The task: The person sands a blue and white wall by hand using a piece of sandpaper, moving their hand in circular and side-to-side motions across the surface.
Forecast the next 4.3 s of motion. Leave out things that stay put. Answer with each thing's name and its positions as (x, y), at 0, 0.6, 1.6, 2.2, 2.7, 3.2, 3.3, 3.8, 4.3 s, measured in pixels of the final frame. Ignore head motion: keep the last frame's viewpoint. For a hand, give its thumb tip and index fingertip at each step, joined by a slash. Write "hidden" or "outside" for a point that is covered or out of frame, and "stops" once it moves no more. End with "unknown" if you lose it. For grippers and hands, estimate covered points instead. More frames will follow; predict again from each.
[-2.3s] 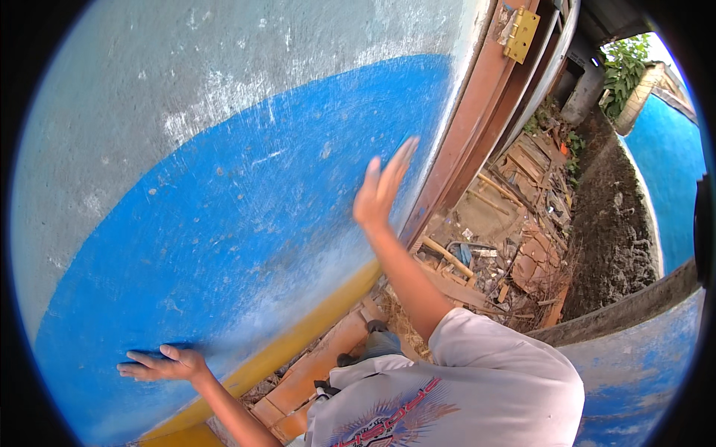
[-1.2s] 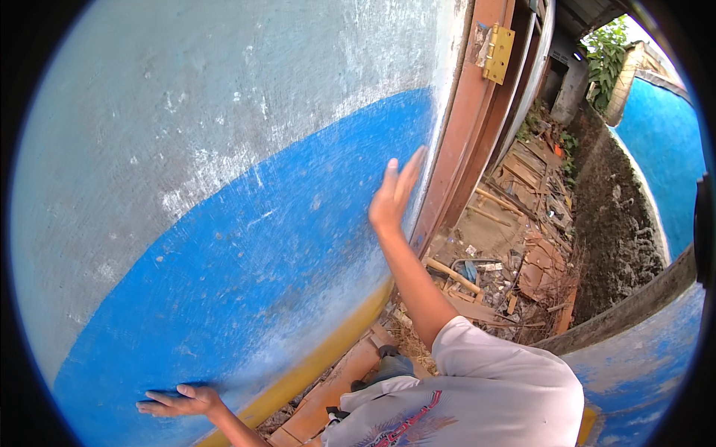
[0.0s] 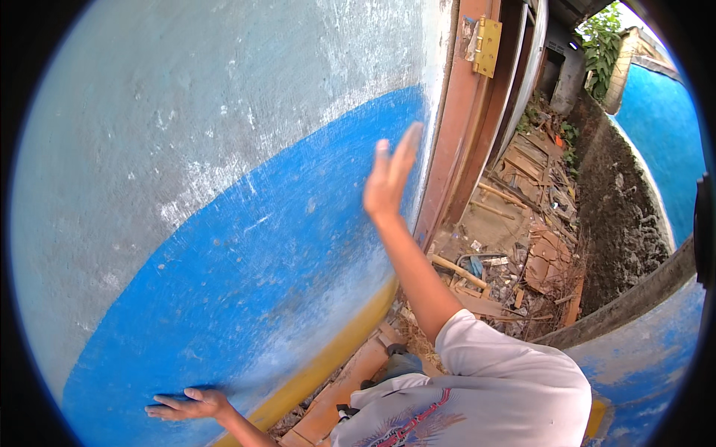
teal sandpaper piece: hidden hidden hidden hidden hidden (338, 152) (362, 161) (389, 81) (363, 193)
left hand: (187, 390)/(153, 394) (188, 387)/(154, 392) (201, 355)/(159, 361) unknown
right hand: (385, 140)/(417, 123) (354, 211)/(389, 166) (356, 153)/(400, 113) (363, 206)/(398, 176) (374, 138)/(418, 111) (310, 204)/(348, 130) (311, 231)/(336, 159) (353, 138)/(393, 82) (334, 237)/(344, 187)

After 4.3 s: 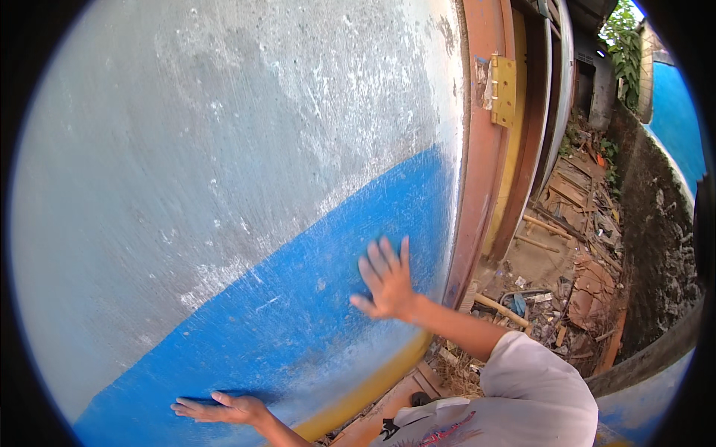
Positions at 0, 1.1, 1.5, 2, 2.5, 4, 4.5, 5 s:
teal sandpaper piece: (378, 259) (392, 215) (401, 232) (369, 267) (393, 276) (404, 246) (418, 238) (413, 217)
right hand: (350, 300)/(358, 255) (355, 267)/(372, 216) (366, 278)/(383, 234) (340, 313)/(354, 264) (364, 312)/(382, 266) (385, 269)/(388, 235) (387, 271)/(405, 232) (381, 257)/(401, 212)

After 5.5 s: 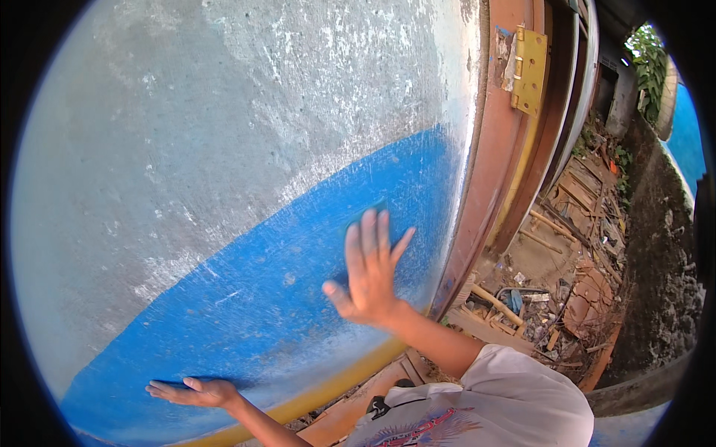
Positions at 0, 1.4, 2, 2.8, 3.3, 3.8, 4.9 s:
teal sandpaper piece: (365, 228) (399, 288) (414, 243) (402, 215) (404, 243) (428, 215) (349, 257)
right hand: (332, 286)/(353, 228) (373, 310)/(386, 279) (394, 269)/(420, 230) (372, 259)/(402, 208) (374, 277)/(396, 229) (401, 236)/(426, 195) (313, 297)/(323, 249)

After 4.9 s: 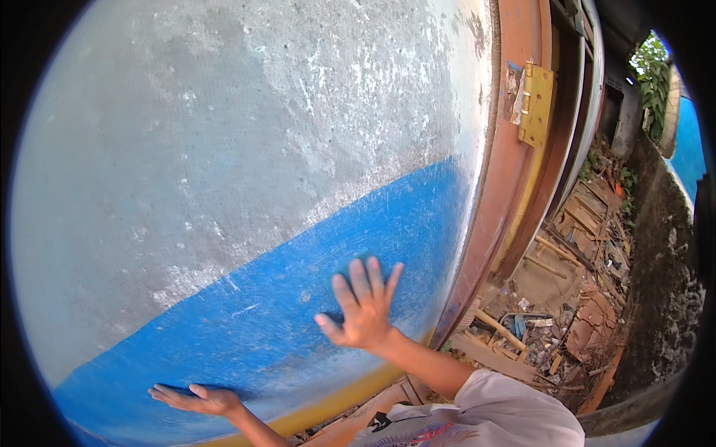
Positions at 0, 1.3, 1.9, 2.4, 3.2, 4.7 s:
teal sandpaper piece: (358, 279) (366, 264) (274, 290) (276, 329) (248, 349) hidden
right hand: (321, 316)/(334, 271) (324, 308)/(346, 253) (263, 344)/(272, 278) (261, 372)/(254, 322) (235, 381)/(240, 333) (276, 326)/(325, 288)

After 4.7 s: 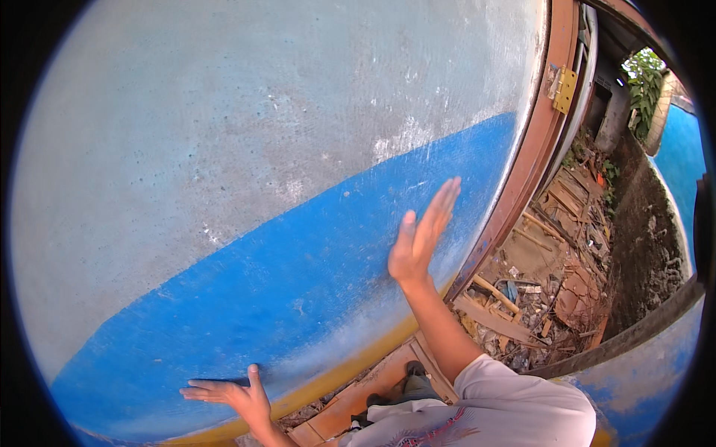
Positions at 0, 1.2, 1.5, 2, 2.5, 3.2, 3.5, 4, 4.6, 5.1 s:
teal sandpaper piece: hidden hidden (429, 238) (425, 246) (422, 254) (427, 243) (429, 239) (421, 252) (446, 183) (457, 176)
right hand: (407, 220)/(445, 186) (433, 218)/(463, 200) (411, 248)/(443, 219) (449, 194)/(478, 177) (397, 268)/(433, 235) (422, 196)/(459, 153) (409, 247)/(446, 214) (404, 255)/(441, 228) (429, 207)/(461, 174) (463, 188)/(488, 170)

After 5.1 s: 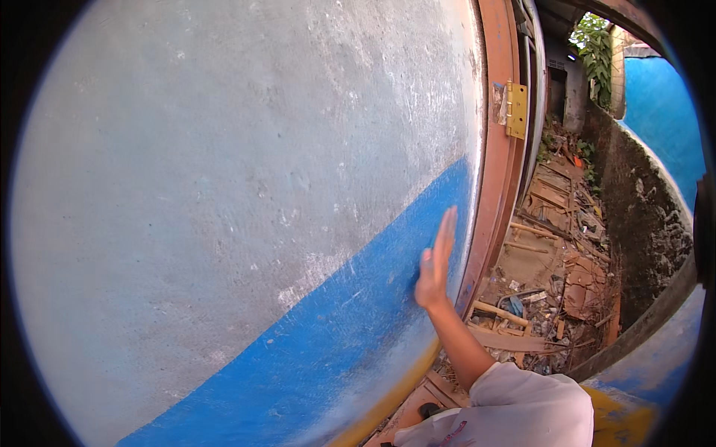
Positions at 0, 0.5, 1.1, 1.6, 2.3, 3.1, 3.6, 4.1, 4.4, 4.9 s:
teal sandpaper piece: (410, 252) (421, 240) (445, 267) (447, 261) (450, 253) (413, 279) (447, 224) (419, 237) (417, 237) (457, 203)
right hand: (421, 260)/(449, 226) (407, 265)/(434, 218) (433, 265)/(453, 237) (445, 225)/(465, 206) (434, 260)/(457, 226) (393, 302)/(420, 250) (423, 249)/(442, 203) (411, 235)/(412, 212) (412, 237)/(412, 221) (431, 210)/(432, 197)

